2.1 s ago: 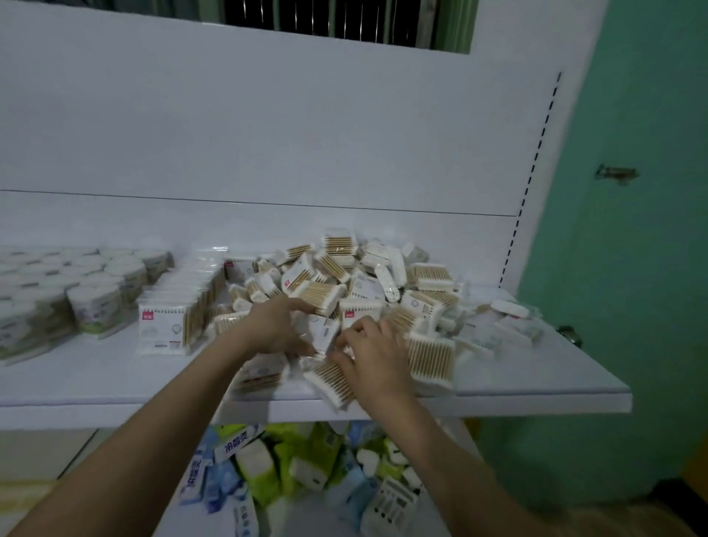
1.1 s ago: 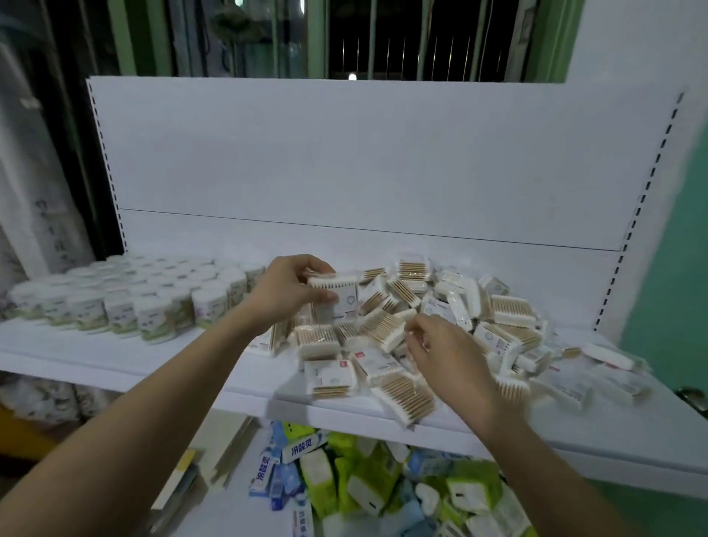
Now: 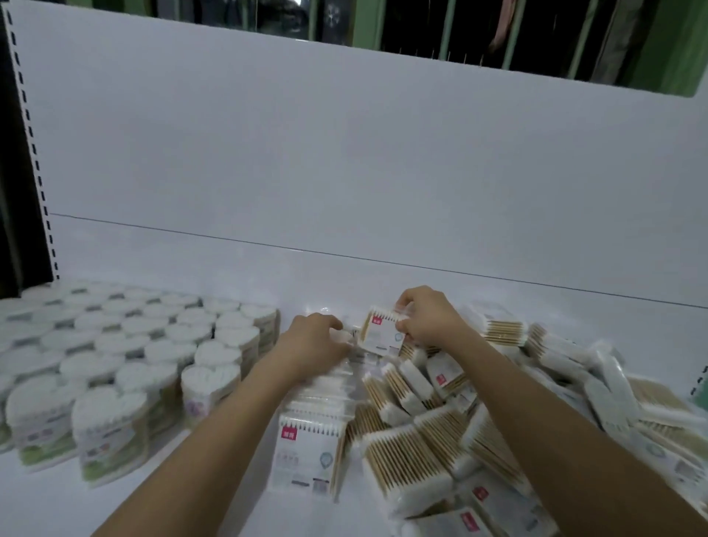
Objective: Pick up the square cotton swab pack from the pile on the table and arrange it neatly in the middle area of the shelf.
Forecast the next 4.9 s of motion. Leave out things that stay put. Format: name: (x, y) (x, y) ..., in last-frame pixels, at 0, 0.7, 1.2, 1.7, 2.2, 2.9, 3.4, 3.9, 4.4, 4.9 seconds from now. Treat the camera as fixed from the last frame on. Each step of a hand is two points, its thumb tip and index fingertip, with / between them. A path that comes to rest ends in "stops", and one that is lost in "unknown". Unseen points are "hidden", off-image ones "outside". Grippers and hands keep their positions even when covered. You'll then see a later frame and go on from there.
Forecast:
square cotton swab pack: (382, 333) (363, 345) (365, 345) (369, 349) (369, 349) hidden hidden hidden hidden hidden
square cotton swab pack: hidden hidden hidden hidden (481, 351) (663, 343) (601, 333) (397, 325) (371, 349) (374, 349)
left hand: (356, 343)/(343, 322) (353, 341)/(338, 325) (351, 341)/(337, 325) (358, 325)/(349, 308) (472, 350)/(475, 334) (589, 342)/(599, 323) (546, 312)/(526, 290) (384, 310)/(381, 299) (365, 341)/(372, 328) (400, 326)/(400, 313)
right hand: (399, 322)/(398, 308) (359, 343)/(359, 318) (357, 337)/(361, 317) (381, 304)/(381, 298) (542, 333)/(531, 339) (649, 338)/(605, 354) (570, 337)/(560, 327) (452, 324)/(444, 318) (444, 325)/(437, 327) (474, 316)/(460, 314)

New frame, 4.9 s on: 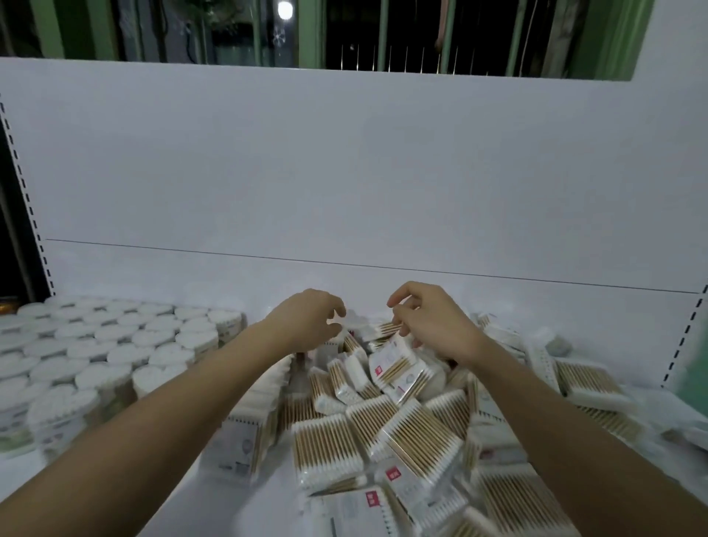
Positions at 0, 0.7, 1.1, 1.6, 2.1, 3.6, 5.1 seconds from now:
square cotton swab pack: (326, 450) (341, 439) (335, 444) (345, 443) (456, 285) hidden hidden
square cotton swab pack: (373, 423) (374, 418) (364, 415) (358, 386) (543, 284) (595, 338) hidden
left hand: (339, 322)/(344, 311) (367, 481)/(343, 410) (338, 485)/(348, 418) (351, 483)/(342, 420) (464, 317)/(449, 253) outside/(375, 471) outside
right hand: (401, 310)/(388, 309) (387, 444)/(381, 393) (360, 459)/(377, 405) (360, 428)/(375, 376) (535, 304)/(545, 276) (591, 367)/(611, 322) outside

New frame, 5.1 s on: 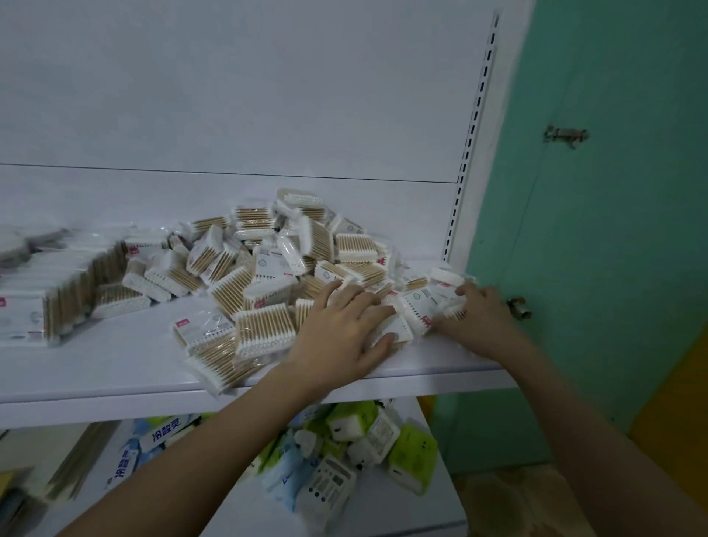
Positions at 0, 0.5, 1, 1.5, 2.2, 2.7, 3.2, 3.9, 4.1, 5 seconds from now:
bunch of square cotton swab packs: (147, 283) (147, 283) (147, 283) (138, 270) (128, 287) (145, 268) (145, 236) (337, 181) (342, 213) (326, 237)
left hand: (389, 332)/(385, 312) (347, 322)/(343, 302) (245, 269)/(244, 256) (148, 303)/(116, 265) (144, 300)/(137, 281) (149, 281)/(128, 274) (127, 237)/(116, 229) (354, 203)/(345, 165) (356, 238)/(356, 200) (276, 231)/(261, 208)
right hand: (429, 317)/(457, 291) (462, 293)/(479, 288) (361, 217)/(374, 219) (138, 280)/(136, 252) (158, 289)/(137, 269) (157, 281)/(154, 248) (160, 241)/(150, 221) (350, 182)/(351, 185) (353, 213)/(349, 230) (344, 208)/(349, 204)

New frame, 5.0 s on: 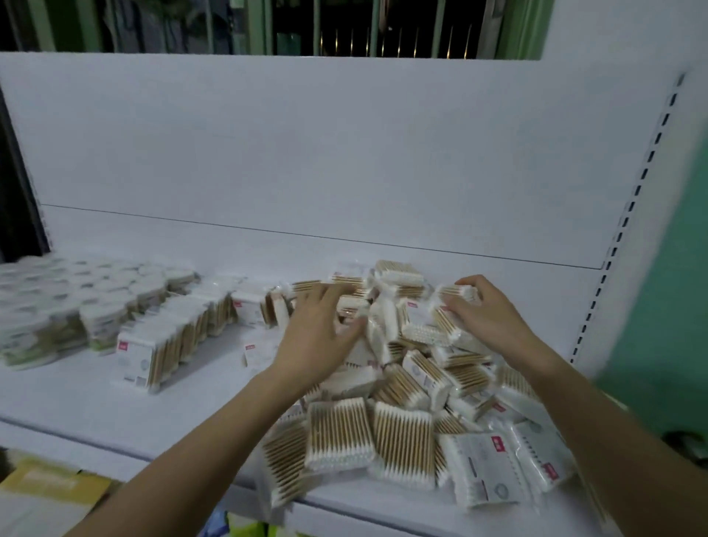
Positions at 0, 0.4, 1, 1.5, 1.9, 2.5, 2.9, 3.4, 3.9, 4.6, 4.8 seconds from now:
square cotton swab pack: (457, 301) (489, 274) (391, 279) (259, 285) (243, 319) (250, 322) (246, 314) stops
square cotton swab pack: hidden hidden hidden hidden hidden hidden hidden (351, 286) (338, 255) (280, 277) (255, 276)
left hand: (366, 314)/(355, 285) (458, 341)/(454, 295) (370, 286)/(372, 279) (244, 275)/(245, 262) (233, 297)/(241, 294) (241, 286)/(258, 287) (274, 278)/(288, 267) (337, 282)/(341, 278) (327, 275)/(330, 262) (259, 286)/(263, 280) (236, 274)/(243, 270)
right hand: (446, 293)/(452, 287) (495, 278)/(503, 267) (420, 294)/(406, 259) (353, 273)/(341, 264) (291, 283)/(286, 290) (304, 305)/(301, 309) (308, 283)/(303, 291) (383, 271)/(376, 280) (361, 262)/(363, 274) (300, 291)/(298, 285) (291, 297)/(294, 292)

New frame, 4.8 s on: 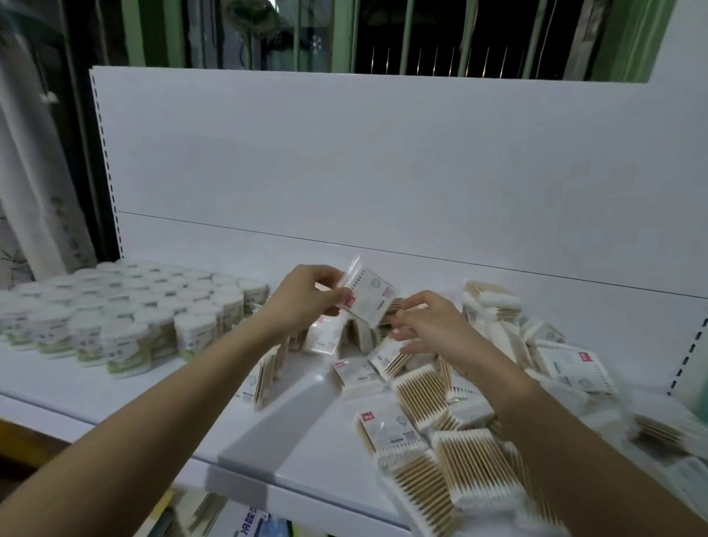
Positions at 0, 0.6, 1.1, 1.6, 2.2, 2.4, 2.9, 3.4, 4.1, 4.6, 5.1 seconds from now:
square cotton swab pack: (366, 293) (324, 339) (325, 336) (327, 336) (327, 336) (327, 336) (327, 336) hidden hidden hidden hidden
square cotton swab pack: hidden hidden hidden (362, 330) (403, 268) (414, 286) (417, 288) (335, 325) (319, 341) (313, 338) (313, 338)
square cotton swab pack: hidden hidden hidden hidden hidden hidden hidden hidden (352, 326) (360, 330) (368, 333)
left hand: (346, 291)/(352, 286) (325, 337)/(335, 314) (321, 324)/(341, 305) (374, 310)/(373, 285) (383, 267)/(383, 266) (394, 285)/(392, 287) (415, 289)/(392, 280) (325, 319)/(332, 305) (312, 316)/(330, 306) (352, 343)/(366, 328) (359, 323)/(371, 320)
right hand: (398, 316)/(398, 310) (405, 307)/(397, 308) (396, 309)/(389, 309) (424, 300)/(415, 304) (452, 301)/(445, 299) (449, 299)/(442, 306) (435, 314)/(421, 310) (402, 324)/(404, 338) (362, 342)/(375, 352) (393, 340)/(394, 352) (398, 344)/(401, 357)

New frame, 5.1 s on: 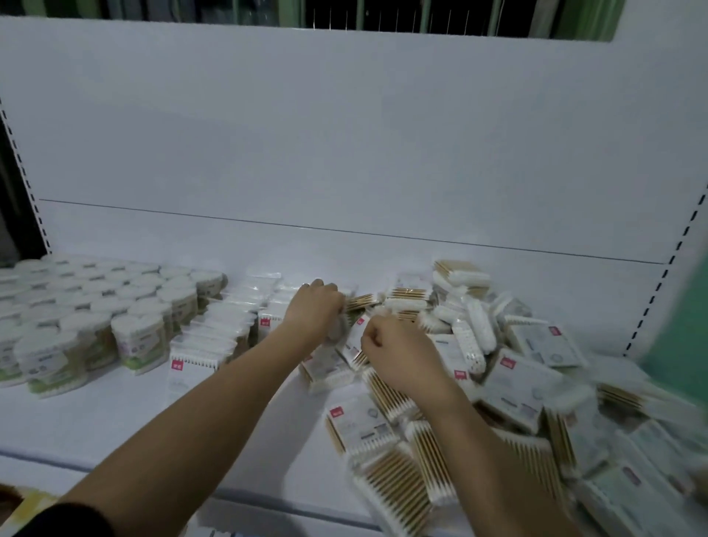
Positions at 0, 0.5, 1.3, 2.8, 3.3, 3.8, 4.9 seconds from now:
square cotton swab pack: (335, 321) (345, 289) (320, 305) (268, 341) stops
square cotton swab pack: (325, 370) (325, 370) (325, 370) (325, 370) (325, 370) (333, 367) (255, 320)
left hand: (325, 312)/(339, 307) (307, 273)/(316, 269) (296, 297)/(282, 280) (253, 304)/(278, 301) (313, 362)/(316, 330) (345, 384)/(327, 359) (252, 318)/(261, 289)
right hand: (366, 332)/(370, 345) (379, 297)/(371, 307) (340, 325)/(331, 312) (330, 331)/(343, 345) (351, 329)/(353, 342) (351, 361)/(352, 364) (350, 368)/(352, 373)

